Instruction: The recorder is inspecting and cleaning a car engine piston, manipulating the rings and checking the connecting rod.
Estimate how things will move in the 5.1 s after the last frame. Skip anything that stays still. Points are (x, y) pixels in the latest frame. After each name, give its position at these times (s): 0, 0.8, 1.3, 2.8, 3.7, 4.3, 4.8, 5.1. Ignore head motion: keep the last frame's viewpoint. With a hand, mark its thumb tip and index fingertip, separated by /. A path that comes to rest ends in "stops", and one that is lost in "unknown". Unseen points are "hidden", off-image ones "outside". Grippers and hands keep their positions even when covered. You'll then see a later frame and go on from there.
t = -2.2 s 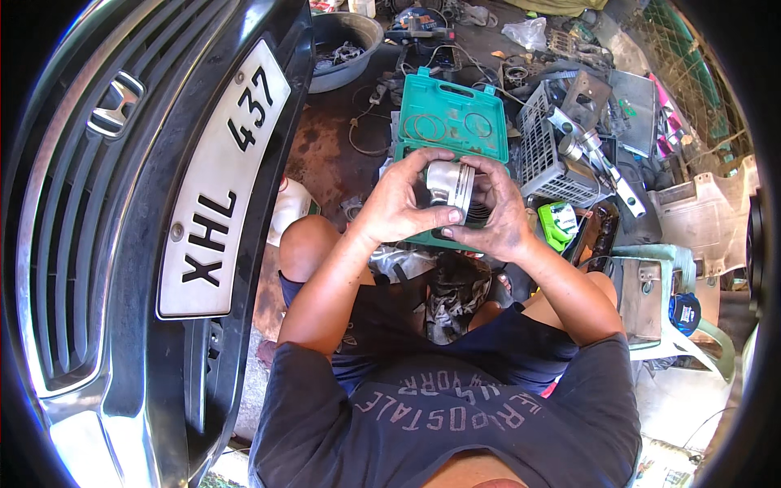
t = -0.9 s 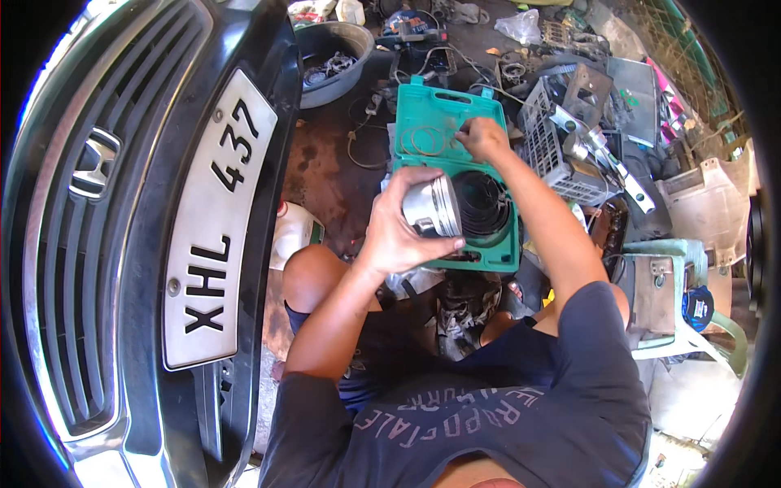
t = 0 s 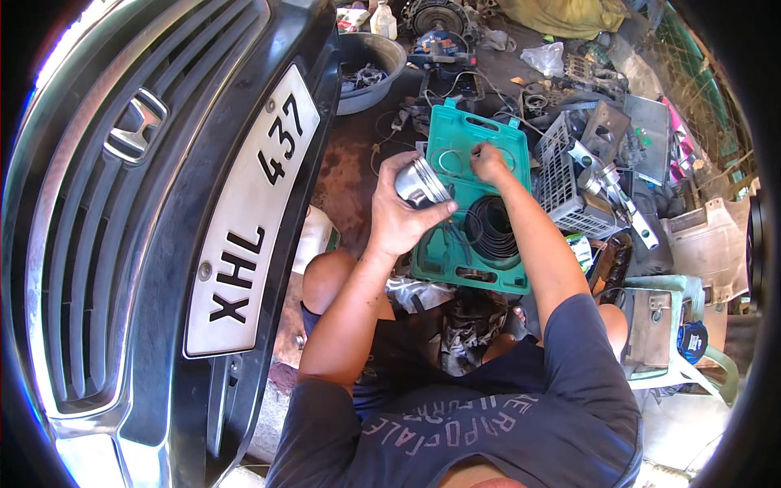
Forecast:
silver piston with connecting rod: (422, 185) (431, 189) (440, 195) (450, 214) (437, 203) (442, 200) stops
thin metal piston ring: (458, 162) (485, 181) (458, 196) (462, 215) (444, 198) (451, 197) (460, 203) (462, 204)
left hand: (456, 209)/(416, 158) (418, 168)/(424, 158) (443, 188)/(442, 165) (445, 222)/(451, 185) (401, 181)/(432, 170) (425, 185)/(437, 163) (465, 225)/(458, 175) (469, 231)/(459, 180)
right hand: (469, 159)/(474, 156) (512, 162)/(505, 153) (464, 180)/(464, 178) (473, 179)/(460, 176) (469, 188)/(450, 168) (473, 201)/(457, 173) (465, 241)/(465, 179) (463, 242)/(462, 181)

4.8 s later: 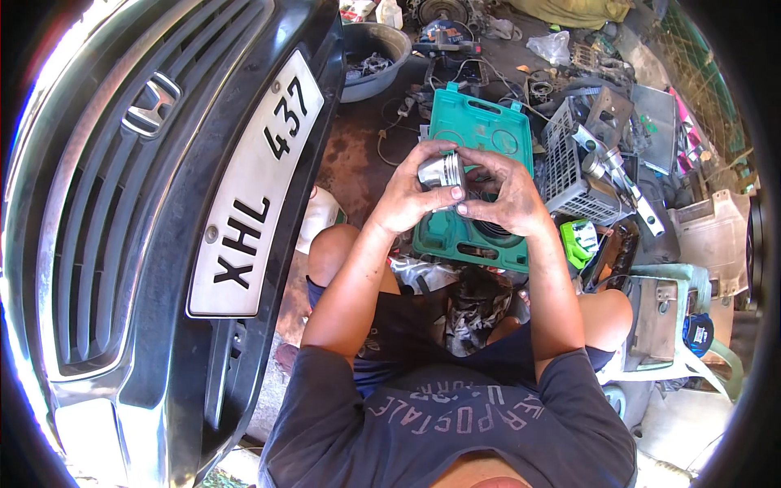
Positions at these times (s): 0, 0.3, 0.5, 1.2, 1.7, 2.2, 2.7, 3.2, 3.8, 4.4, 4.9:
silver piston with connecting rod: (441, 174) (441, 176) (439, 175) (435, 187) (436, 191) (435, 192) (434, 176) (447, 173) (469, 181) (480, 181) (482, 183)
thin metal piston ring: (454, 172) (456, 173) (454, 172) (446, 187) (446, 190) (442, 191) hidden hidden hidden hidden hidden
left hand: (460, 195)/(454, 149) (464, 201)/(454, 153) (464, 199)/(453, 152) (449, 186)/(448, 158) (445, 190)/(450, 164) (436, 182)/(447, 161) (447, 195)/(445, 150) (467, 180)/(437, 145) (465, 192)/(450, 149) (469, 186)/(456, 161) (479, 196)/(462, 161)
right hand: (461, 212)/(461, 153) (460, 214)/(459, 155) (460, 213)/(459, 156) (449, 220)/(452, 166) (448, 226)/(452, 171) (443, 222)/(448, 166) (459, 210)/(466, 151) (458, 206)/(463, 152) (500, 197)/(464, 158) (514, 192)/(472, 166) (515, 191)/(476, 163)

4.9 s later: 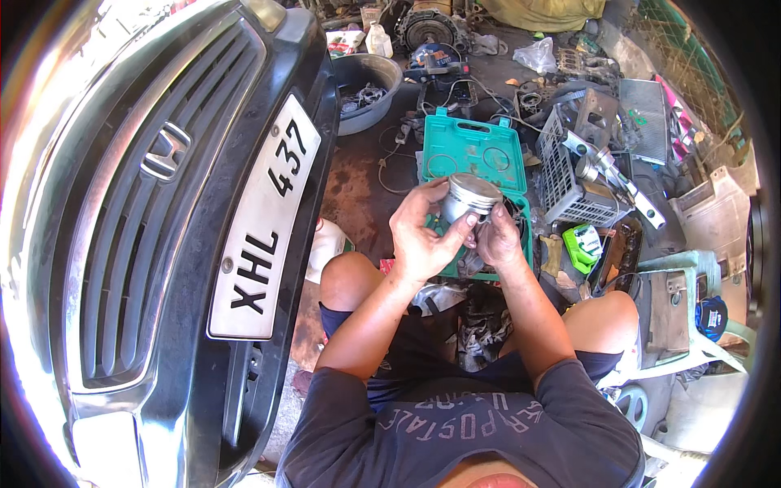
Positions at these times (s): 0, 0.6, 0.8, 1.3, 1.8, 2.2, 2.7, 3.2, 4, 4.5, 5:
silver piston with connecting rod: (470, 203) (456, 204) (460, 216) (462, 220) (527, 250) (633, 174) (619, 147) (615, 155) stops
left hand: (468, 215)/(449, 184) (448, 227)/(439, 170) (470, 236)/(454, 186) (454, 217)/(459, 192) (516, 269)/(513, 215) (486, 304)/(494, 272) (485, 292)/(484, 268) (484, 290)/(485, 268) (487, 287)/(485, 269) (484, 288)/(481, 265) (486, 294)/(487, 266)
right hand: (501, 206)/(464, 184) (452, 232)/(470, 171) (455, 247)/(472, 178) (453, 259)/(464, 203) (540, 282)/(541, 267) (640, 199)/(640, 185) (621, 164)/(627, 154) (623, 174)/(624, 163) (621, 175)/(626, 169) (630, 170)/(631, 145) (634, 312)/(652, 289)

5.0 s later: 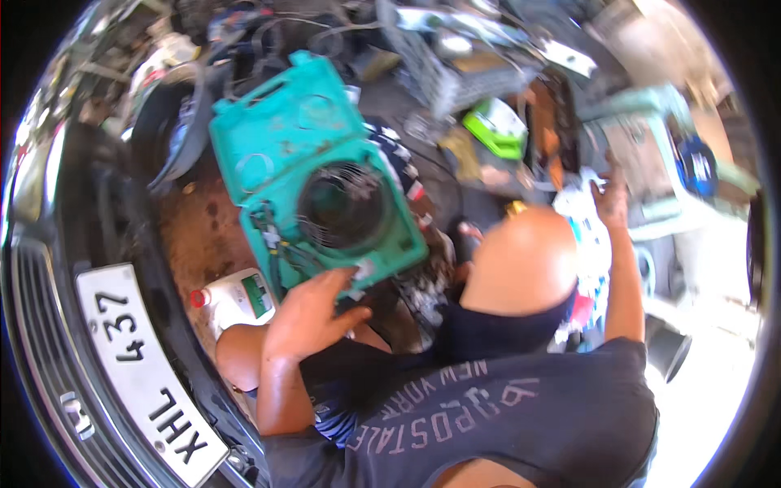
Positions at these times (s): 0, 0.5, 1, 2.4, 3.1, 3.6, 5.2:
white, blue and red printed cloth: (583, 310) (583, 310) (579, 298) (638, 336) (581, 316) (581, 317) hidden
left hand: (363, 314)/(351, 273) (343, 337)/(347, 291) (249, 304)/(251, 277) (229, 283)/(225, 268) (230, 280)/(224, 268) (241, 281)/(236, 263) (252, 292)/(244, 283)
right hand: (593, 183)/(605, 150) (600, 346)/(615, 339) (544, 307)/(561, 313) (635, 347)/(640, 337) (569, 298)/(587, 288) (568, 296)/(585, 285) (588, 287)/(600, 273)

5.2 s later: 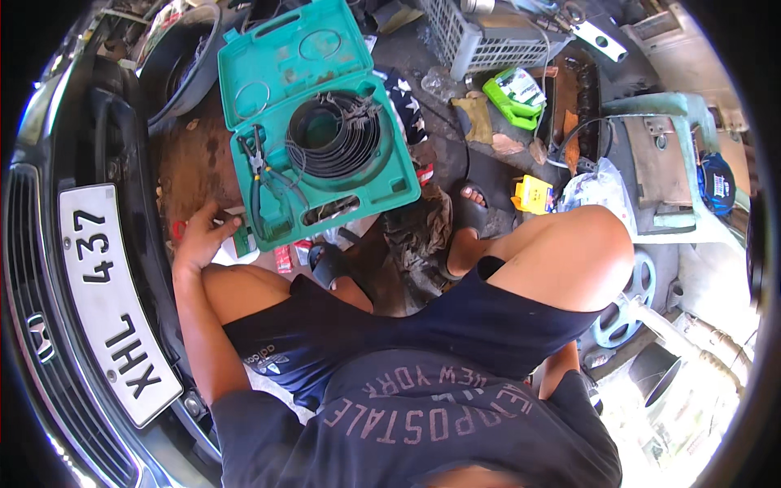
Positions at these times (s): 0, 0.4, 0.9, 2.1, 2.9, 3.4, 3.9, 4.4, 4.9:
left hand: (239, 221)/(233, 211) (246, 226)/(237, 216) (310, 276)/(299, 242) (274, 281)/(273, 238) (192, 219)/(194, 201) (186, 239)/(174, 203) (223, 207)/(216, 178) (213, 202)/(210, 180) (187, 362)/(172, 345)
right hand: (590, 289)/(605, 277) (608, 264)/(623, 255) (618, 217)/(630, 205) (500, 189)/(490, 169) (546, 157)/(557, 127) (638, 181)/(620, 158) (637, 182)/(609, 159) (655, 170)/(634, 145) (547, 134)/(544, 103)

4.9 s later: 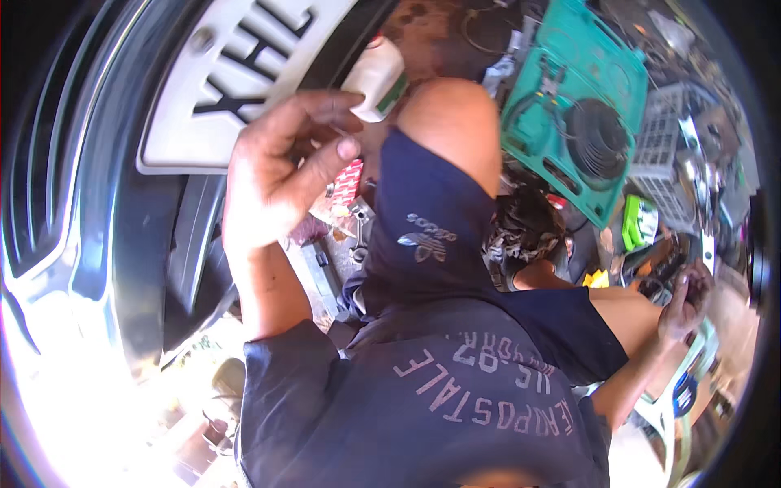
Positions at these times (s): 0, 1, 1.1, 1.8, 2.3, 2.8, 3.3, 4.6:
silver piston with connecting rod: (361, 232) (367, 210) (363, 207) (255, 134) (583, 40) (597, 126) (583, 133) (612, 35)
left hand: (350, 144)/(349, 104) (364, 229)/(354, 225) (350, 225)/(344, 225) (318, 195)/(331, 172) (426, 158)/(449, 137) (495, 144)/(521, 128) (502, 120)/(533, 97) (555, 32)/(561, 22)
right hand: (685, 274)/(696, 262) (639, 255)/(645, 248) (629, 242)/(636, 235) (625, 386)/(632, 385) (500, 378)/(504, 376) (485, 392)/(487, 393) (508, 367)/(512, 367) (704, 307)/(728, 307)

